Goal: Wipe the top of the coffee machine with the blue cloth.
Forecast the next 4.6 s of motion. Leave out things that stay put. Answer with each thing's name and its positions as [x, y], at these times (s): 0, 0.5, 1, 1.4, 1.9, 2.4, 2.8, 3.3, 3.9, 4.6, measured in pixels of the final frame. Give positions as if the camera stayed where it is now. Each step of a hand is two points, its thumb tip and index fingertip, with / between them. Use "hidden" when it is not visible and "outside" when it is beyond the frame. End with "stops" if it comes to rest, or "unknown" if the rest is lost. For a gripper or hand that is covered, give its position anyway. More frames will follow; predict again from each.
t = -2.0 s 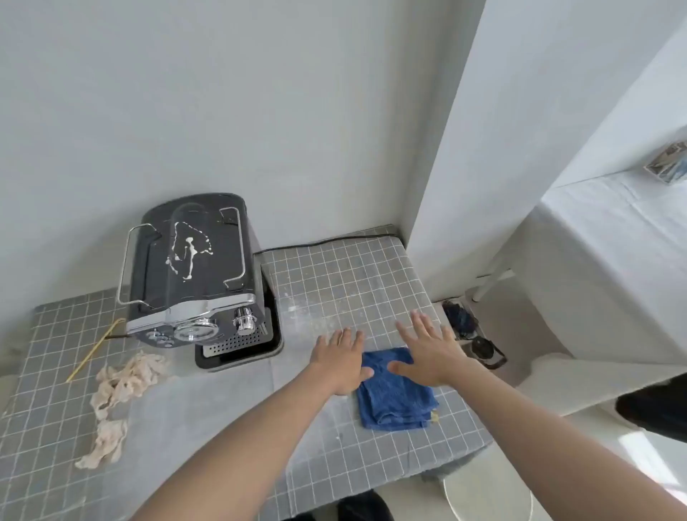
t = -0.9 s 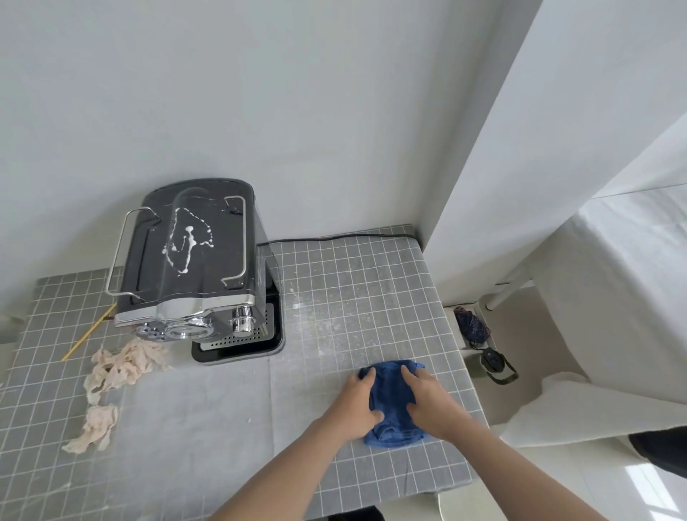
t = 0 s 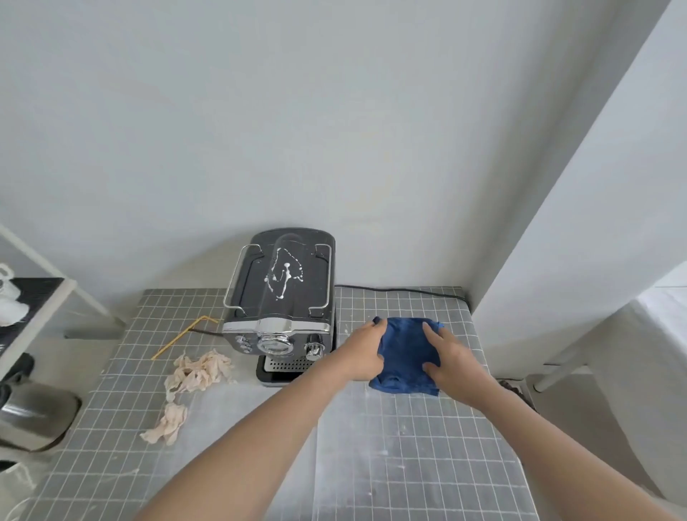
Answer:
blue cloth: [407, 356] [375, 286] [294, 262] [259, 270] [283, 269] [290, 275] [300, 267] [297, 274] [299, 271] [289, 276]
left hand: [375, 354]/[379, 317] [342, 286]/[339, 242] [271, 265]/[268, 216] [238, 274]/[251, 254] [288, 266]/[291, 242] [292, 282]/[306, 266] [298, 274]/[303, 251] [293, 278]/[304, 263] [295, 271]/[303, 259] [290, 296]/[296, 274]
right hand: [430, 364]/[427, 323] [402, 295]/[402, 251] [330, 269]/[335, 227] [301, 277]/[302, 251] [304, 286]/[320, 256] [306, 287]/[325, 259] [307, 289]/[327, 260] [303, 294]/[328, 261] [301, 299]/[327, 260] [301, 304]/[329, 266]

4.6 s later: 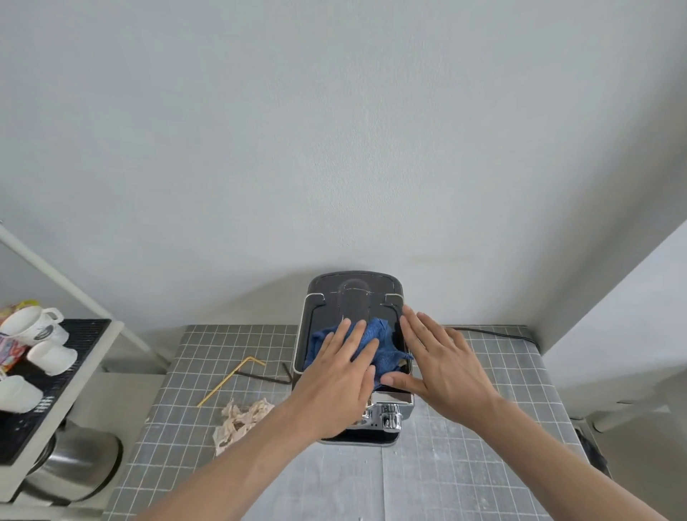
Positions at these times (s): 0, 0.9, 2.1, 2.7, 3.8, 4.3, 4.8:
blue cloth: [378, 346] [367, 348] [364, 348] [363, 279] [354, 348] [344, 338] [342, 334]
left hand: [372, 363]/[373, 333] [368, 365]/[363, 339] [355, 360]/[350, 341] [348, 283]/[357, 281] [333, 356]/[340, 358] [335, 346]/[333, 352] [324, 331]/[347, 326]

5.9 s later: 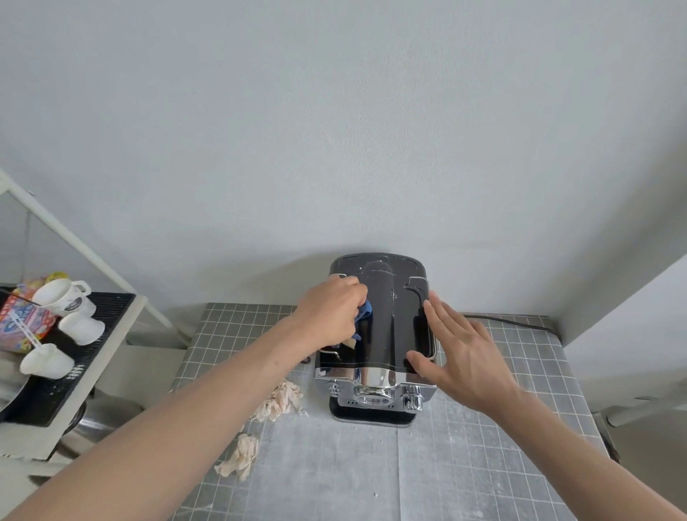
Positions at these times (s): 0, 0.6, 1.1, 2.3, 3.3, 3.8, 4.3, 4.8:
blue cloth: [362, 316] [373, 328] [399, 295] [375, 297] [374, 295] [346, 288] [379, 291] [378, 284]
left hand: [347, 311]/[354, 311] [370, 328]/[379, 321] [399, 290]/[400, 295] [388, 264]/[397, 269] [391, 269]/[404, 272] [360, 262]/[370, 268] [392, 263]/[403, 270] [398, 260]/[402, 256]

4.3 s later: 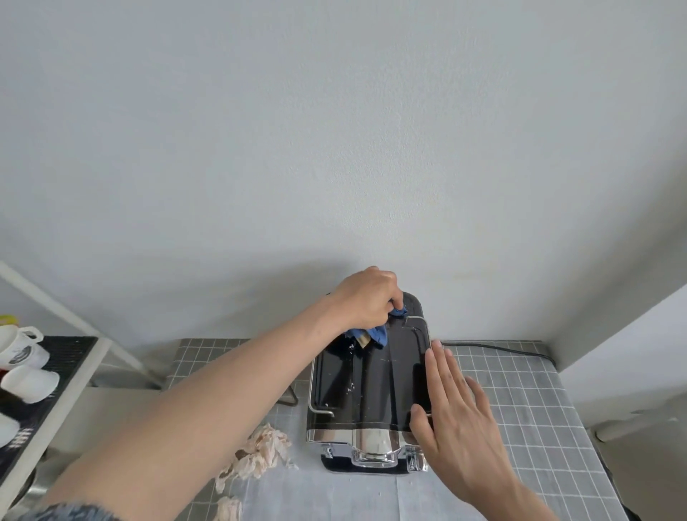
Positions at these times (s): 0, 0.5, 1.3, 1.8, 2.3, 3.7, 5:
blue cloth: [375, 333] [373, 324] [396, 305] [370, 306] [397, 311] [388, 313] [352, 319]
left hand: [387, 302]/[399, 308] [394, 298]/[398, 293] [400, 294]/[415, 287] [359, 287]/[380, 294] [391, 295]/[415, 304] [409, 297]/[414, 301] [384, 289]/[385, 296]

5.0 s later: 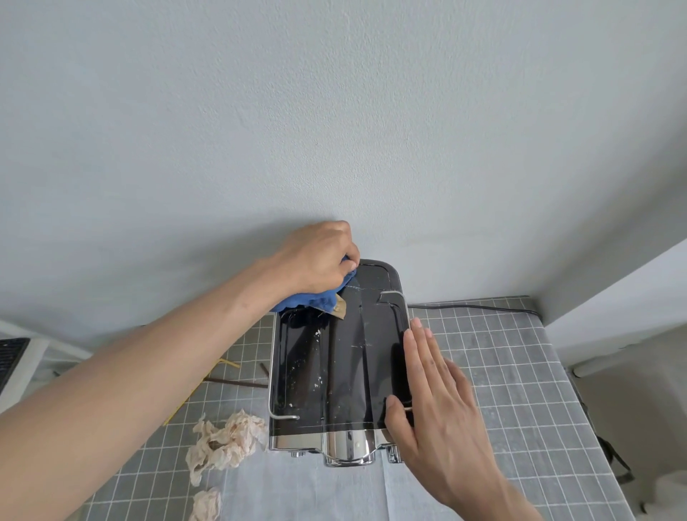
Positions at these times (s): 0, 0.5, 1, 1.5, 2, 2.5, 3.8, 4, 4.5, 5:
blue cloth: [318, 299] [316, 299] [310, 305] [328, 305] [313, 295] [390, 286] [363, 283] [327, 284] [371, 284] [301, 289]
left hand: [353, 261]/[355, 269] [346, 257]/[350, 266] [343, 281]/[346, 290] [362, 283]/[364, 293] [338, 280]/[342, 268] [402, 275]/[409, 276] [363, 271]/[370, 271] [323, 269]/[335, 261] [378, 274]/[388, 268] [290, 270]/[306, 265]
right hand: [394, 398]/[410, 333] [395, 396]/[410, 331] [394, 397]/[411, 331] [395, 396]/[412, 333] [394, 396]/[411, 330] [393, 396]/[411, 331] [379, 359]/[406, 306] [386, 365]/[409, 311] stops

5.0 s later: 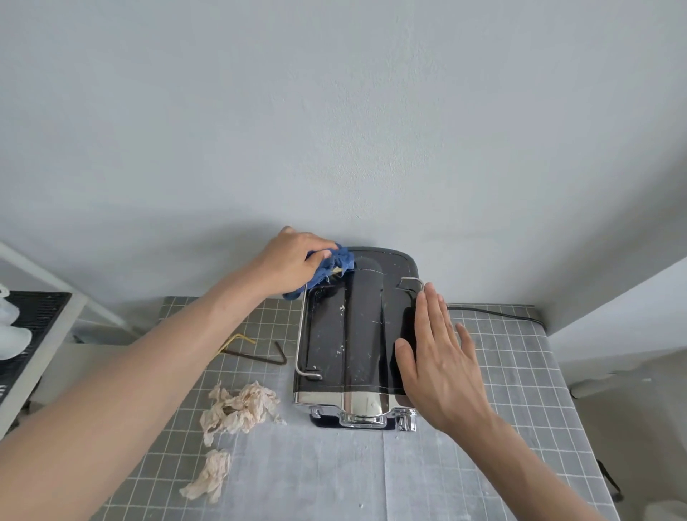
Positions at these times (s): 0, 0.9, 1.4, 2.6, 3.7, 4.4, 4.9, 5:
blue cloth: [328, 269] [290, 325] [323, 355] [349, 380] [365, 316] [374, 322] [374, 407] [374, 374]
left hand: [321, 250]/[335, 248] [278, 292]/[281, 294] [338, 320]/[341, 318] [348, 374]/[363, 378] [384, 289]/[387, 286] [386, 284]/[392, 281] [392, 360]/[380, 370] [391, 322]/[384, 330]
right hand: [408, 337]/[425, 292] [407, 337]/[425, 292] [407, 338]/[425, 292] [409, 334]/[425, 293] [418, 337]/[424, 293] [436, 354]/[438, 311] stops

